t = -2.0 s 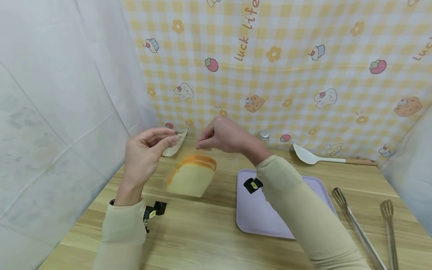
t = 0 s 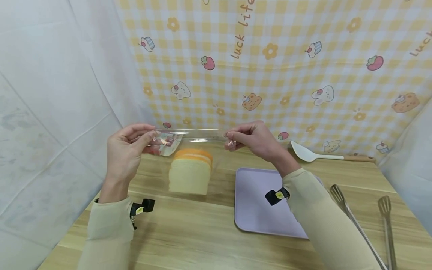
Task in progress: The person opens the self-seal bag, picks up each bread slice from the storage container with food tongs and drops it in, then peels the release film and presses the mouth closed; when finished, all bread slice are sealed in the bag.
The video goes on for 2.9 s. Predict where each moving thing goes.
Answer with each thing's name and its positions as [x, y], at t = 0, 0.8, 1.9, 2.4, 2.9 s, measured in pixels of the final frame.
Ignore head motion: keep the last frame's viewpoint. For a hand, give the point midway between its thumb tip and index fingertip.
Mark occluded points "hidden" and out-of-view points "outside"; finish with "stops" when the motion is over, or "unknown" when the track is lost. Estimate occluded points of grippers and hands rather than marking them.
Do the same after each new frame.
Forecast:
clear self-seal bag with bread slices: [190, 166] [191, 188] [194, 191] stops
left hand: [152, 131] [151, 149] [177, 155] [181, 156] [180, 160]
right hand: [224, 137] [227, 160] [224, 163] [227, 165] [228, 165]

